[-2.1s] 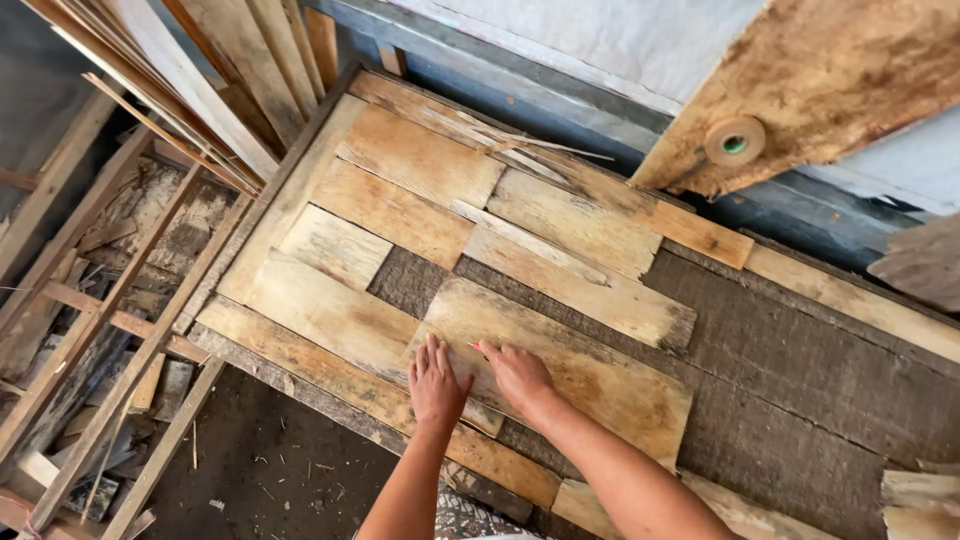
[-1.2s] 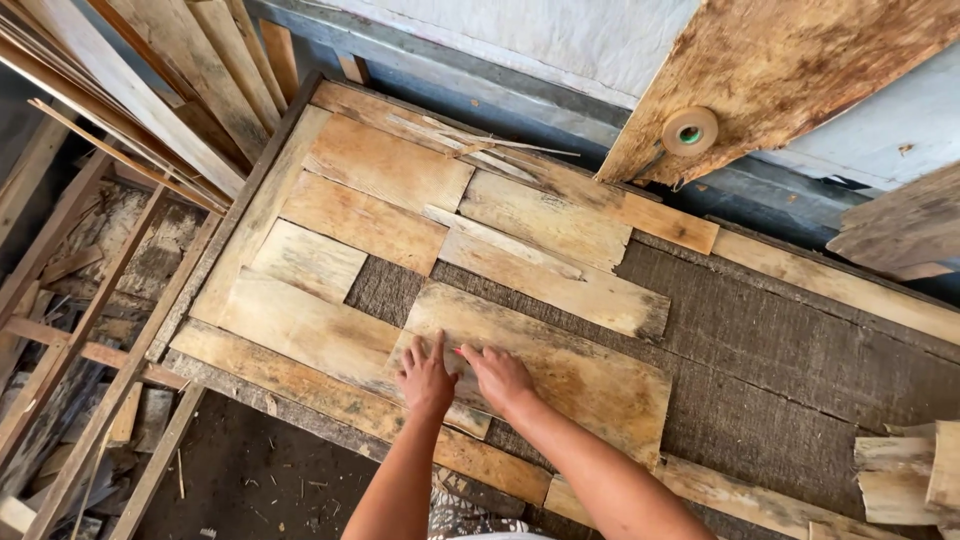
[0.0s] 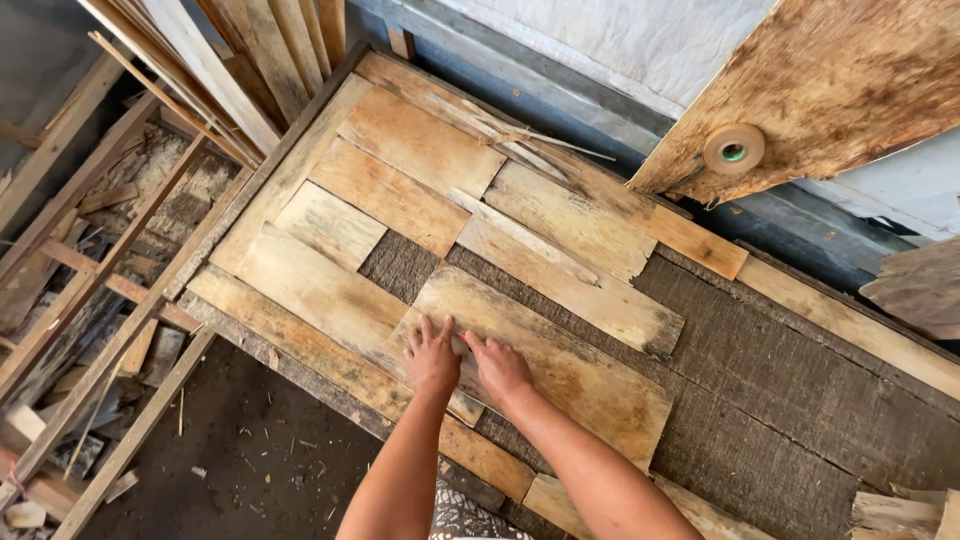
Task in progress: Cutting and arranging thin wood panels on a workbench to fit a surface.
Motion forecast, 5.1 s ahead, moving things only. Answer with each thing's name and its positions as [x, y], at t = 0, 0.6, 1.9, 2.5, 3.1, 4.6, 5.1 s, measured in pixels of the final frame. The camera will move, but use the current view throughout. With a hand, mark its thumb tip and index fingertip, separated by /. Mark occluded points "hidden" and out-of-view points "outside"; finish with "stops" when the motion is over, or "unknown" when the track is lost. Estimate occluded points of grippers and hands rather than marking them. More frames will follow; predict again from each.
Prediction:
red utility knife: [466, 337] [483, 346] [523, 370] [543, 383] [548, 386] [567, 402] [571, 403]
left hand: [459, 358]/[449, 315] [458, 357]/[447, 312] [496, 380]/[480, 328] [511, 387]/[503, 338] [537, 395]/[521, 348] [557, 416]/[544, 367] [558, 416]/[546, 363]
right hand: [490, 352]/[471, 332] [512, 365]/[488, 341] [556, 390]/[527, 361] [575, 404]/[549, 373] [586, 408]/[553, 378] [597, 422]/[568, 392] [604, 422]/[574, 393]

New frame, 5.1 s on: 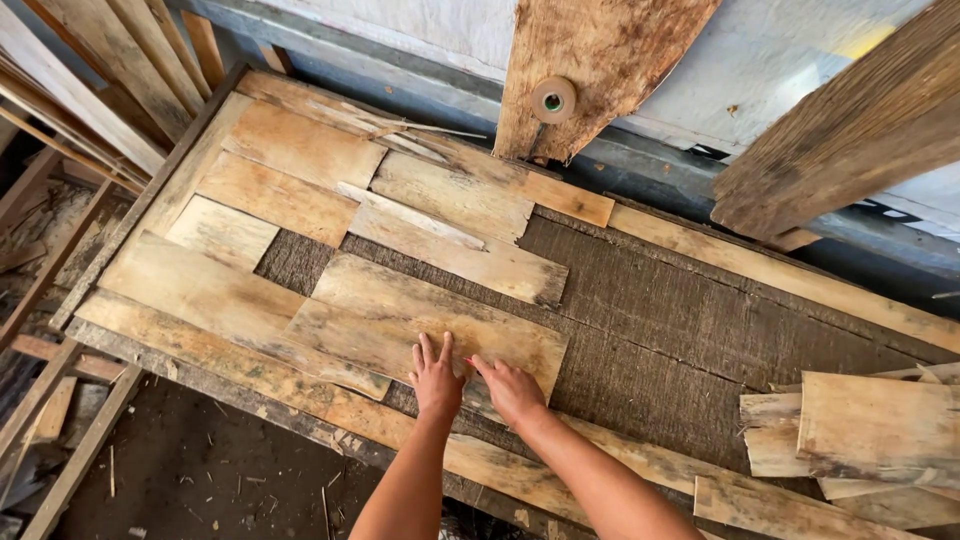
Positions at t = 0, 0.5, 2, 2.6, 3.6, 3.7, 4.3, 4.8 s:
red utility knife: [474, 363] [493, 371] [535, 390] [557, 397] [539, 379] [516, 373] [365, 314] [328, 306]
left hand: [465, 378]/[447, 330] [467, 379]/[447, 329] [500, 388]/[464, 337] [499, 387]/[465, 335] [484, 372]/[456, 331] [466, 367]/[440, 329] [336, 329]/[302, 300] [336, 330]/[295, 298]
right hand: [505, 376]/[476, 354] [522, 383]/[496, 362] [562, 400]/[539, 380] [593, 412]/[560, 387] [550, 396]/[539, 363] [528, 386]/[516, 356] [380, 326]/[366, 301] [343, 314]/[327, 296]

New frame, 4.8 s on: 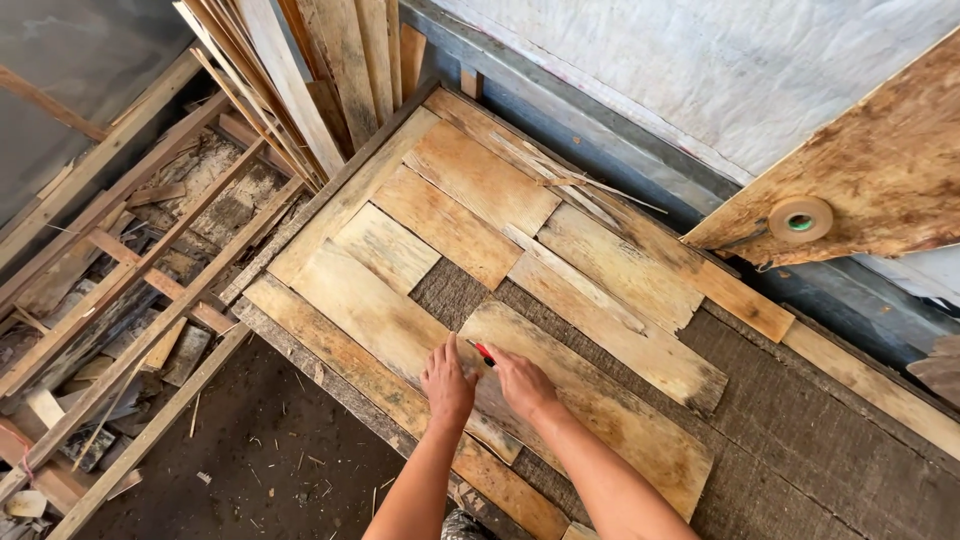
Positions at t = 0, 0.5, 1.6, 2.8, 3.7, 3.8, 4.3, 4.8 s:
red utility knife: [485, 354] [485, 354] [523, 381] [515, 376] [528, 387] [526, 387] [536, 389] [557, 406]
left hand: [480, 376]/[448, 333] [477, 374]/[454, 336] [473, 370]/[463, 336] [469, 368]/[464, 333] [509, 406]/[498, 360] [509, 406]/[495, 358] [508, 401]/[496, 354] [514, 399]/[499, 354]
right hand: [498, 366]/[485, 343] [503, 363]/[485, 343] [549, 396]/[525, 370] [545, 388]/[516, 367] [547, 396]/[531, 381] [552, 395]/[526, 378] [566, 404]/[537, 382] [590, 419]/[561, 395]

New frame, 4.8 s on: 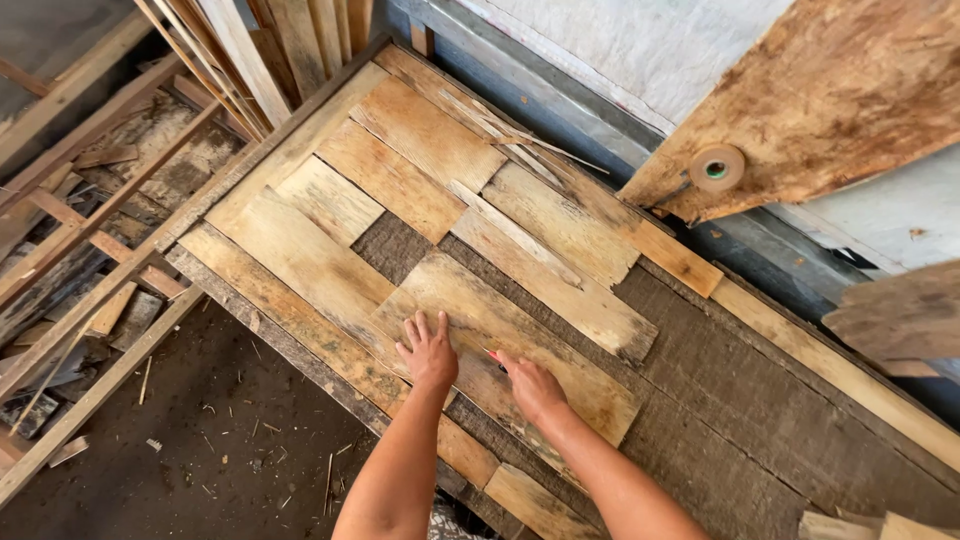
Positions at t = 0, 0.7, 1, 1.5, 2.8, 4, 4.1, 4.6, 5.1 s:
red utility knife: [497, 359] [534, 387] [530, 382] [551, 397] [588, 418] [636, 462] [638, 463] [645, 462] [571, 410]
left hand: [455, 352]/[442, 309] [464, 366]/[474, 332] [515, 401]/[500, 351] [517, 397]/[502, 347] [564, 430]/[546, 371] [564, 432]/[542, 373] [564, 432]/[541, 373] [558, 427]/[539, 372] [562, 439]/[541, 372]
right hand: [527, 371]/[500, 348] [551, 393]/[543, 395] [558, 395]/[535, 376] [583, 414]/[555, 386] [618, 433]/[592, 408] [665, 478]/[639, 452] [678, 488]/[641, 455] [666, 478]/[643, 451] [595, 425]/[575, 401]

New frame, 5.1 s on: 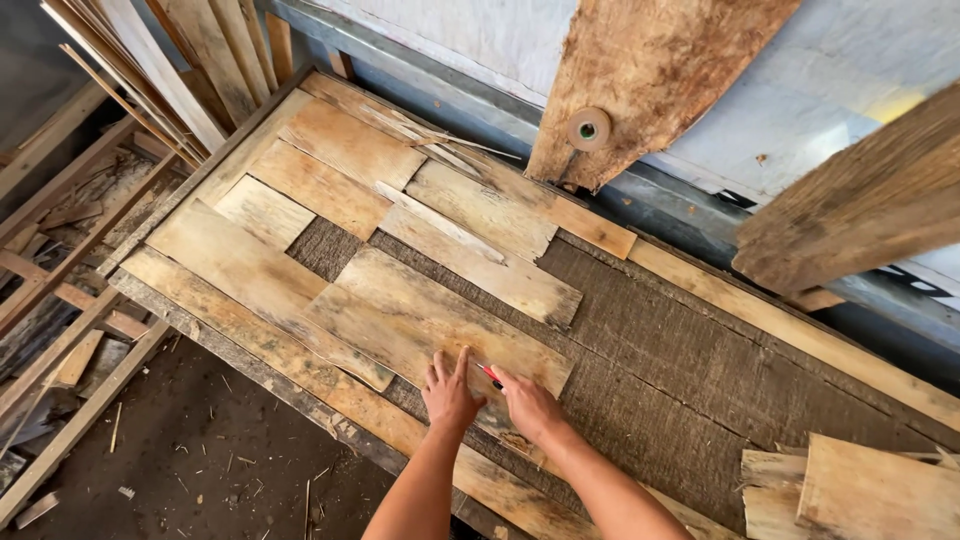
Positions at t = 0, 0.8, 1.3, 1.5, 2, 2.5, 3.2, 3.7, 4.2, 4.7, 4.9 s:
red utility knife: [492, 375] [487, 375] [487, 374] [487, 374] [486, 374] [504, 384] [542, 408] [555, 417] [579, 428] [605, 412] [615, 439]
right hand: [514, 386]/[496, 367] [506, 386]/[488, 366] [509, 387]/[489, 367] [508, 388]/[488, 368] [506, 386]/[488, 365] [534, 397]/[508, 374] [567, 419]/[541, 395] [590, 438]/[560, 408] [599, 444]/[580, 427] [604, 421]/[621, 404] [565, 397]/[579, 396]

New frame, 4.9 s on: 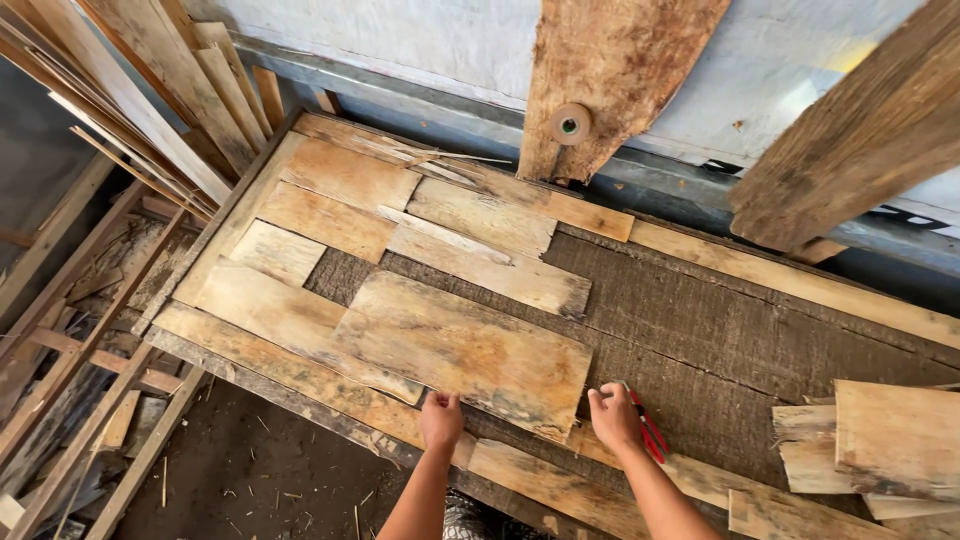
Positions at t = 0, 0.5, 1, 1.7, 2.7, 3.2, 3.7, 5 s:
wide stained wood veneer panel: [465, 353] [464, 352] [466, 316] [517, 320] [576, 325] [536, 348] [491, 364] [418, 379]
narrow stained wood veneer strip: hidden hidden hidden hidden [472, 358] [478, 378] hidden [500, 363]
left hand: [457, 392]/[450, 401] [456, 387]/[452, 409] [462, 333]/[477, 346] [492, 321]/[507, 329] [471, 341]/[481, 350] [475, 378]/[471, 401] [461, 354]/[465, 358] [381, 362]/[381, 361]
right hand: [592, 392]/[606, 389] [589, 390]/[590, 393] [590, 406]/[582, 412] [554, 344]/[563, 360] [589, 352]/[612, 357] [555, 372]/[593, 359] [524, 387]/[538, 387] [495, 402]/[523, 342]

